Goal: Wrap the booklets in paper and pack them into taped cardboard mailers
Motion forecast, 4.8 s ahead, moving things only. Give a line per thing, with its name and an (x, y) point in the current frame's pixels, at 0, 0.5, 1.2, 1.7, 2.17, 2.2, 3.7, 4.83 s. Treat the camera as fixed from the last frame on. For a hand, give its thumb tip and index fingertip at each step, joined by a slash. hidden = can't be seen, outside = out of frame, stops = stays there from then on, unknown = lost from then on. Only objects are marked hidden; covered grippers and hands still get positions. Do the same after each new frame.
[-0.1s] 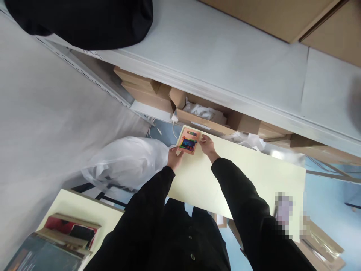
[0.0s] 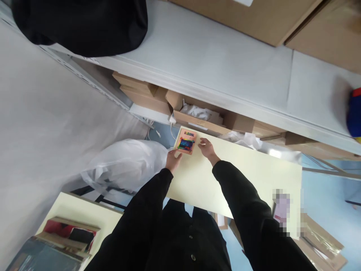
orange and blue tape dispenser: (355, 113) (355, 113) (342, 136) (259, 197) (259, 195) (258, 195) (260, 193) (260, 193)
left hand: (182, 154)/(180, 151) (210, 174)/(204, 167) (298, 208)/(280, 184) (281, 220)/(267, 211) (274, 211)/(265, 204) (273, 211)/(265, 203) (146, 202)/(146, 199) (117, 177)/(117, 171)
right hand: (199, 145)/(199, 140) (273, 168)/(265, 161) outside (263, 218)/(256, 213) (260, 213)/(255, 211) (260, 213)/(255, 211) (161, 200)/(160, 198) (135, 173)/(134, 167)

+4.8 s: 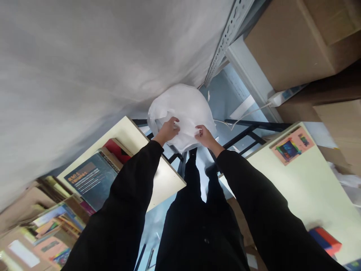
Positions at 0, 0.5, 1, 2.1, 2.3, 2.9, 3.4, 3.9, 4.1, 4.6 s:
long white wrapping paper sheet: hidden hidden (188, 141) (206, 130) (213, 139) (283, 194) (297, 210) (272, 193) (270, 193) (274, 188)
left hand: (177, 130)/(178, 122) (201, 167)/(201, 161) (183, 141)/(185, 137) (193, 142)/(189, 141) (182, 153)/(180, 147) (254, 179)/(236, 169) (284, 205)/(300, 188) (263, 225)/(275, 212) (261, 223)/(271, 211) (275, 209)/(281, 190)
right hand: (195, 136)/(194, 129) (200, 138)/(197, 136) (191, 138)/(190, 139) (217, 128)/(228, 103) (252, 135)/(260, 119) outside outside/(352, 264) (311, 251)/(310, 244) (321, 248)/(316, 243) unknown

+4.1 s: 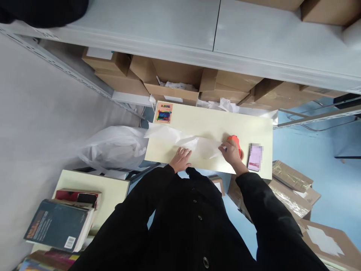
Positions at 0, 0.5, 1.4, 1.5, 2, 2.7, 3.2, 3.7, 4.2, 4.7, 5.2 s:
small peach booklet with colorful cover: (164, 113) (164, 113) (164, 113) (164, 113) (164, 113) (164, 113) (164, 113) (163, 113) (180, 130) (211, 151) (209, 150)
long white wrapping paper sheet: (186, 143) (190, 139) (189, 141) (188, 141) (187, 146) (186, 148) (182, 150) stops
left hand: (191, 164)/(192, 152) (188, 149)/(183, 136) (175, 145)/(171, 131) (175, 146)/(169, 132) (174, 153)/(164, 138) (173, 155)/(165, 142) (160, 133)/(155, 127) unknown

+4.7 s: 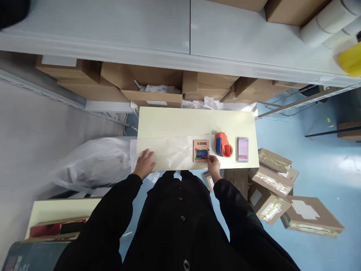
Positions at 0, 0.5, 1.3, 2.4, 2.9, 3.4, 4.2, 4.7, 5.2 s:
small peach booklet with colorful cover: (201, 151) (200, 150) (197, 151) (182, 150) (183, 151) (179, 153) stops
long white wrapping paper sheet: (172, 153) (171, 153) (168, 146) (163, 152) (164, 153) (163, 152) (166, 154) (166, 154) (169, 154)
left hand: (153, 163)/(153, 154) (170, 171)/(170, 159) (171, 174)/(174, 162) (167, 173)/(167, 164) (173, 177)/(176, 166) (173, 179)/(174, 167) (165, 176)/(169, 172) (153, 162)/(143, 153) (156, 159)/(152, 164)
right hand: (208, 159)/(208, 157) (203, 158)/(210, 154) (202, 157)/(203, 158) (175, 157)/(175, 155) (186, 161)/(191, 151) (188, 157)/(189, 157) (173, 158)/(174, 155) (181, 162)/(190, 154) (186, 160)/(189, 155)

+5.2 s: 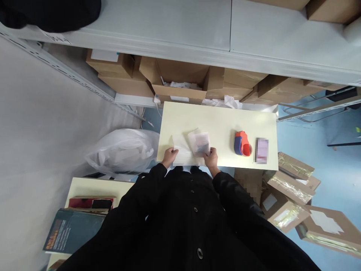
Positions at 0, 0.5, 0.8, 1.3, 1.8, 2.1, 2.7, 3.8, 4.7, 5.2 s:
small peach booklet with colorful cover: (201, 145) (185, 144) (185, 145) (182, 146) (174, 117) (172, 111) stops
long white wrapping paper sheet: (190, 148) (184, 144) (184, 146) (183, 148) (175, 118) (172, 113) stops
left hand: (178, 151)/(174, 155) (179, 152)/(178, 156) (182, 154)/(179, 155) (179, 156)/(178, 156) (169, 129)/(169, 127) (165, 122)/(166, 117) (166, 126)/(162, 117) (188, 172)/(183, 165) (149, 249)/(143, 242) outside
right hand: (206, 155)/(208, 150) (183, 160)/(179, 152) (193, 155)/(192, 149) (192, 156)/(191, 154) (183, 128)/(183, 125) (181, 122)/(181, 115) (187, 129)/(188, 122) (211, 163)/(206, 161) (148, 212)/(148, 209) outside

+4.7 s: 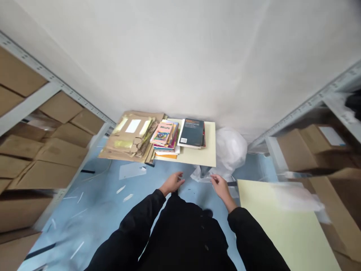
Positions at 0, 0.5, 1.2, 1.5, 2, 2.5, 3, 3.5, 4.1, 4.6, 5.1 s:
brown cardboard mailer with white label and old tape: (130, 132) (130, 132) (127, 132) (122, 139) (111, 140) (108, 140) (92, 138) (148, 148) (277, 268) outside outside
left hand: (184, 181)/(185, 175) (134, 154)/(130, 153) (119, 147)/(118, 150) (107, 154)/(106, 157) (90, 151)/(89, 149) (84, 141)/(85, 144) (65, 143)/(68, 139) (130, 142)/(130, 138) (254, 221)/(246, 212) outside/(321, 261) outside/(343, 266)
right hand: (212, 180)/(209, 178) (148, 152)/(145, 149) (140, 131)/(140, 124) (138, 132)/(138, 123) (132, 126)/(133, 126) (129, 127)/(126, 118) (122, 129)/(119, 133) (166, 155)/(157, 155) outside outside outside

